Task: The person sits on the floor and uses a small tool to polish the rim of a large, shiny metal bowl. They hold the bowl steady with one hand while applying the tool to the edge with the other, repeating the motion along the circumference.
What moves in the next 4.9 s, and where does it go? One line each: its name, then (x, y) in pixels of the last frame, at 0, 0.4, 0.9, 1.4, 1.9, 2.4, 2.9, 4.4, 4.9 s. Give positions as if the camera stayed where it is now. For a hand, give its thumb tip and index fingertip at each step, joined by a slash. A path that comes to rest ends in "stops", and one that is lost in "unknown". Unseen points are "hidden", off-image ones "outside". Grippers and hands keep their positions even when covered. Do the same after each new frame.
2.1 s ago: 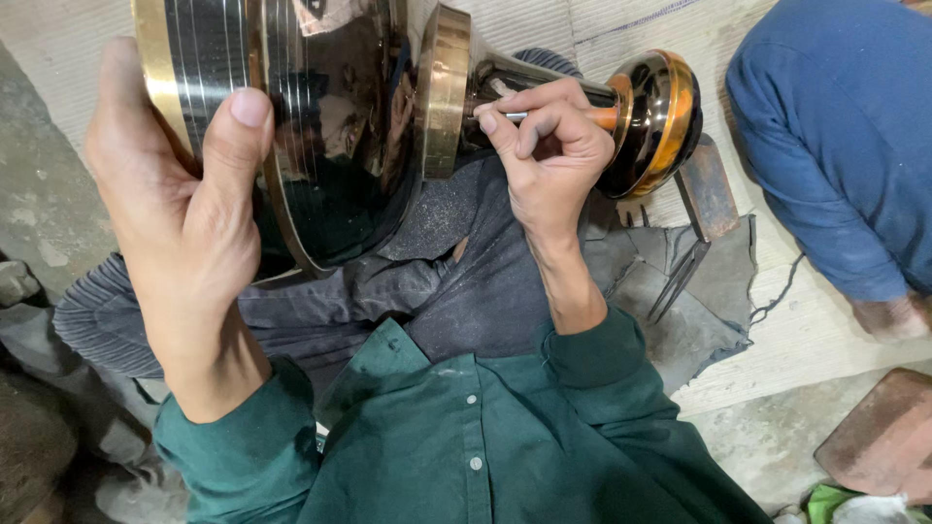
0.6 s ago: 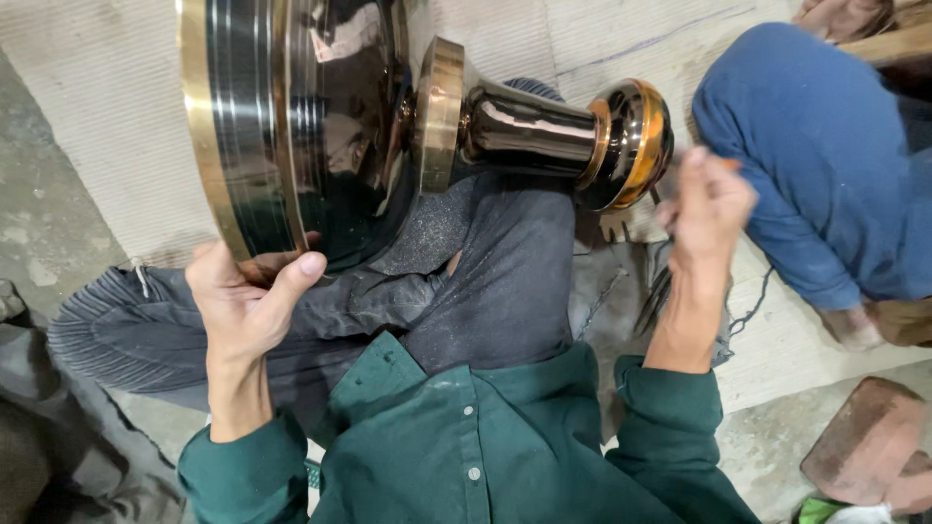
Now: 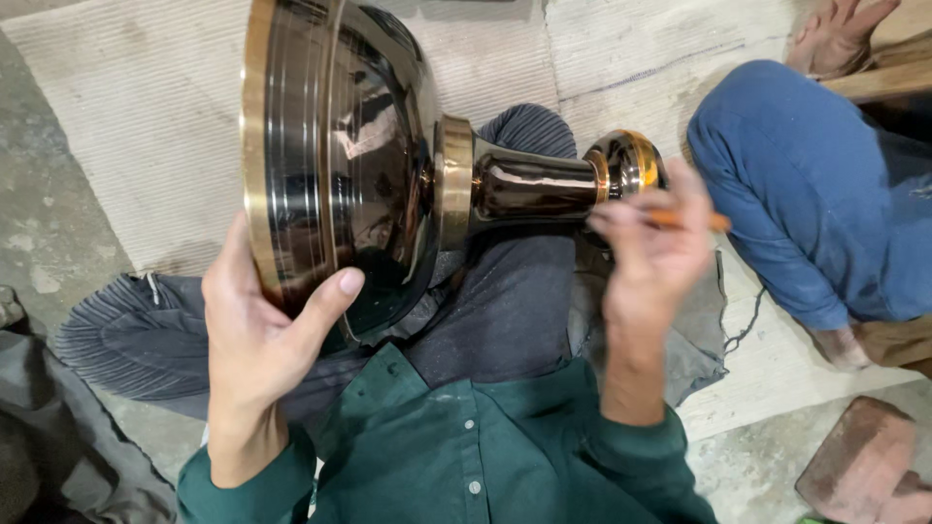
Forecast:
shiny black and brass metal vase: (393, 175) (389, 164) (387, 160) (386, 161) (385, 158) (387, 155) (386, 152) (398, 147) (402, 146)
orange-handled metal tool: (663, 218) (536, 160) (535, 157) (534, 157) (533, 161) (531, 166) (531, 168) (533, 176) (534, 177)
left hand: (357, 267)/(309, 198) (345, 296)/(298, 279) (342, 290)/(292, 275) (340, 286)/(290, 272) (333, 272)/(285, 264) (330, 253)/(280, 249) (329, 236)/(276, 235) (335, 191)/(275, 187) (340, 176)/(282, 170)
right hand: (616, 207)/(661, 166) (496, 152)/(520, 128) (492, 157)/(514, 160) (493, 154)/(520, 168) (493, 161)/(523, 178) (491, 165)/(526, 188) (489, 170)/(526, 197) (491, 173)/(528, 204) (493, 177)/(527, 209)

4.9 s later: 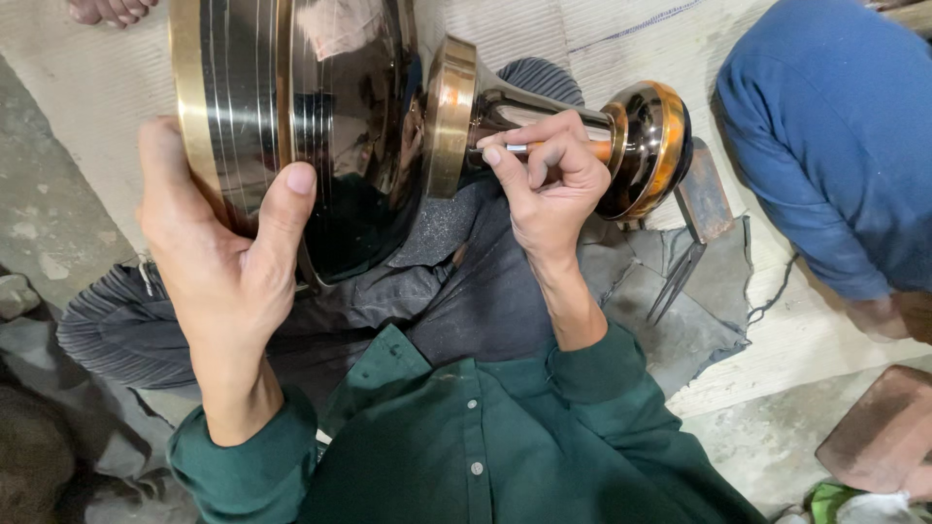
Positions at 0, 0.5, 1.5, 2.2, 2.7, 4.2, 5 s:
shiny black and brass metal vase: (379, 116) (377, 121) (377, 144) (383, 115) (379, 115) (379, 105) (387, 104)
orange-handled metal tool: (539, 148) (538, 152) (700, 201) (548, 120) (550, 117) (547, 125) (552, 128)
left hand: (305, 155)/(239, 149) (305, 153)/(240, 151) (281, 194)/(279, 179) (317, 250)/(274, 225) (311, 248)/(265, 230) (303, 208)/(258, 215) (309, 179)/(259, 193)
right hand: (492, 149)/(531, 184) (492, 151)/(531, 189) (684, 169)/(663, 174) (504, 114)/(520, 89) (499, 115)/(514, 101) (497, 123)/(516, 142) (502, 128)/(524, 148)

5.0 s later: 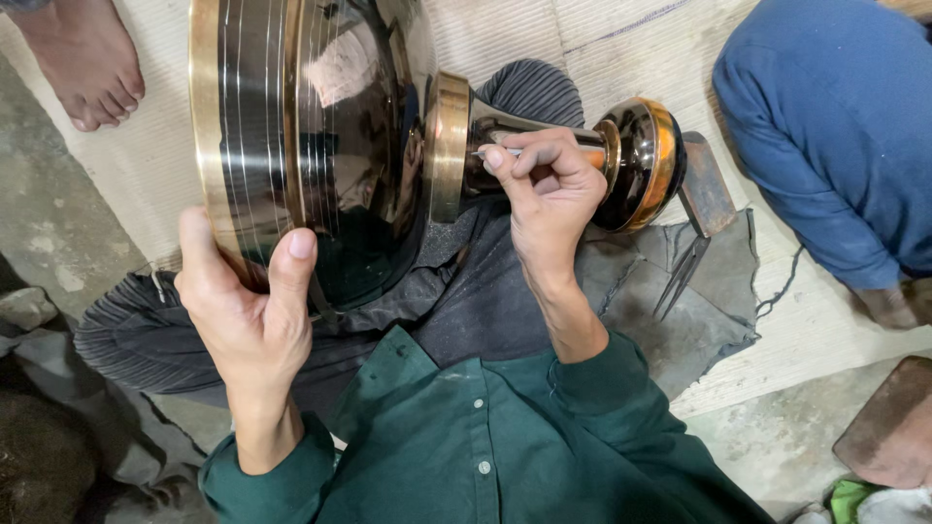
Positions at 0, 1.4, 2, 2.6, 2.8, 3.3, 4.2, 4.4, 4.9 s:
orange-handled metal tool: (539, 154) (545, 163) (542, 159) (543, 113) (542, 114) (542, 124) (545, 135) stops
left hand: (308, 222)/(263, 233) (302, 169)/(261, 179) (300, 279)/(256, 172) (299, 211)/(285, 166) (295, 220)/(267, 169) (295, 197)/(276, 168) (288, 173)/(272, 154) (288, 172)/(272, 149) (284, 147)/(272, 123)
right hand: (491, 155)/(513, 174) (498, 160)/(518, 182) (493, 161)/(518, 181) (491, 121)/(513, 130) (493, 119)/(519, 132) (493, 130)/(521, 150) (496, 141)/(528, 168) stops

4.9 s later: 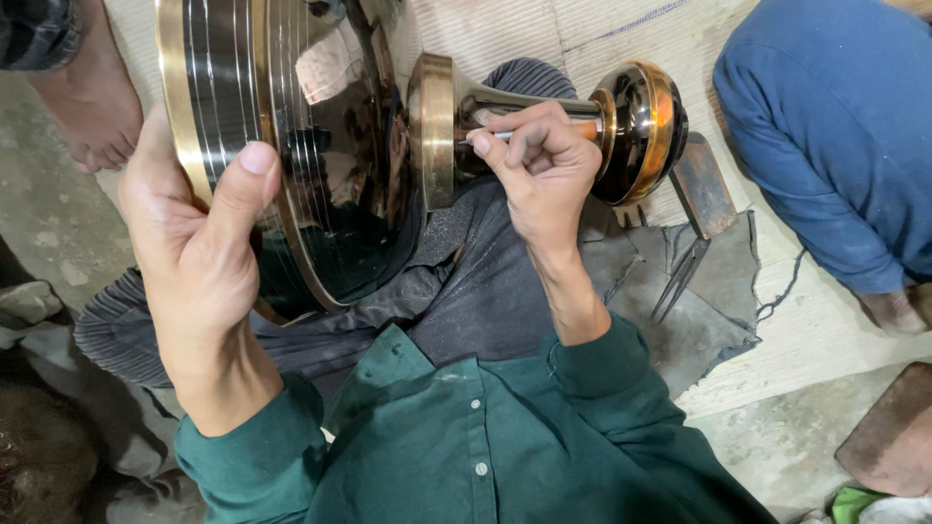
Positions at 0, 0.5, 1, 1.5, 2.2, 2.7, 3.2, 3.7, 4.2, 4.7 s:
shiny black and brass metal vase: (358, 137) (357, 133) (353, 133) (357, 140) (354, 132) (355, 128) (357, 129) (358, 125) (355, 119) (355, 118)
orange-handled metal tool: (526, 134) (523, 136) (523, 137) (753, 163) (696, 185) (520, 118) (516, 124) stops
left hand: (261, 136)/(253, 116) (255, 124)/(251, 114) (251, 118)/(246, 104) (297, 303)/(295, 264) (253, 197)/(268, 188) (314, 275)/(271, 242) (314, 272)/(268, 237) (311, 263)/(266, 237) (306, 246)/(257, 236) (303, 233)/(254, 222)
right hand: (481, 139)/(509, 162) (481, 142)/(507, 166) (477, 146)/(506, 169) (692, 152)/(720, 130) (652, 161)/(668, 132) (477, 120)/(496, 92) (471, 124)/(485, 121) (473, 125)/(493, 136) (471, 130)/(496, 147) (473, 132)/(499, 151)

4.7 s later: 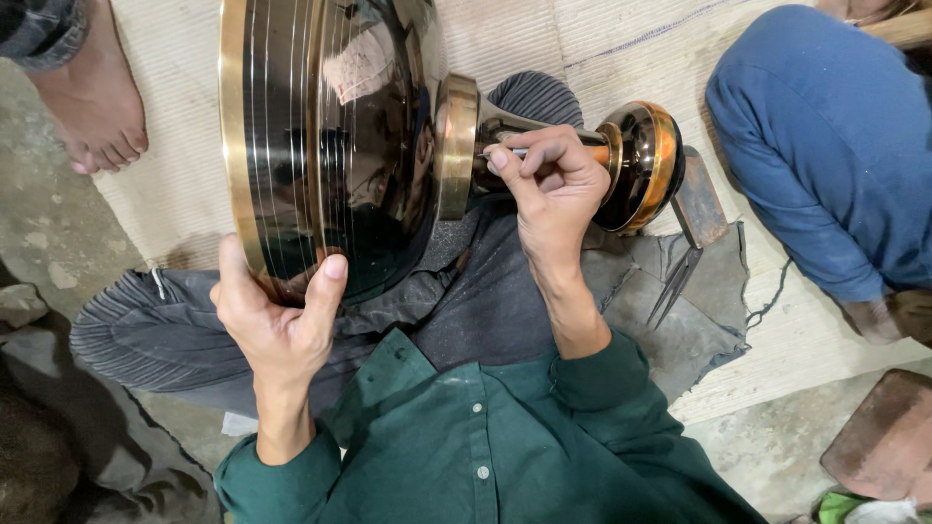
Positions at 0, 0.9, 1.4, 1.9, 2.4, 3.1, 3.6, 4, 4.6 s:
orange-handled metal tool: (543, 153) (546, 159) (588, 186) hidden hidden hidden (569, 159) (554, 123) (546, 121)
left hand: (337, 250)/(289, 238) (334, 222)/(289, 225) (330, 222)/(286, 217) (332, 219)/(293, 206) (345, 221)/(305, 208) (337, 229)/(295, 199) (340, 263)/(314, 231) (325, 210)/(316, 183) (341, 257)/(299, 225)
right hand: (498, 153)/(522, 173) (500, 161)/(527, 183) (549, 181)/(571, 197) (615, 270)/(644, 278) (626, 288)/(662, 282) (637, 250)/(680, 222) (522, 163)/(548, 125) (512, 131)/(527, 106) (502, 125)/(511, 97)

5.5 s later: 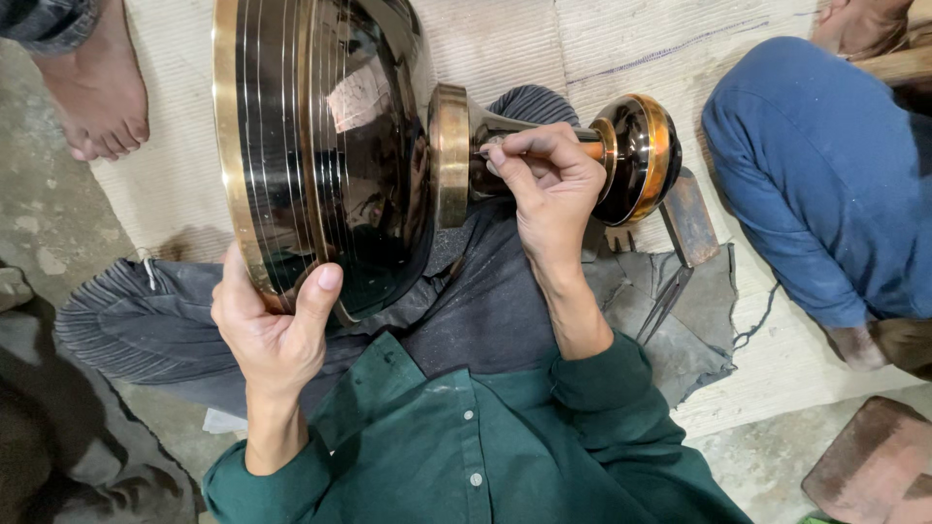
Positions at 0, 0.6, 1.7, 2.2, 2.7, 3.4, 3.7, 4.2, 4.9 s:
shiny black and brass metal vase: (384, 154) (384, 153) (396, 155) (397, 158) (398, 154) (404, 159) (403, 161) (407, 164) (402, 169)
orange-handled metal tool: (539, 150) (538, 157) (543, 163) (543, 165) (545, 164) (546, 173) stops
left hand: (330, 262)/(293, 227) (325, 249)/(290, 220) (324, 208)/(300, 184) (322, 200)/(301, 177) (323, 186)/(303, 170) (325, 171)/(306, 160) (321, 162)/(302, 148) (322, 147)/(306, 112) (320, 149)/(311, 114)
right hand: (496, 154)/(506, 149) (492, 159)/(506, 163) (500, 164)/(514, 178) (499, 164)/(514, 179) (501, 164)/(517, 178) (499, 174)/(514, 192) (501, 169)/(517, 189) (503, 170)/(517, 191) (511, 171)/(521, 187)

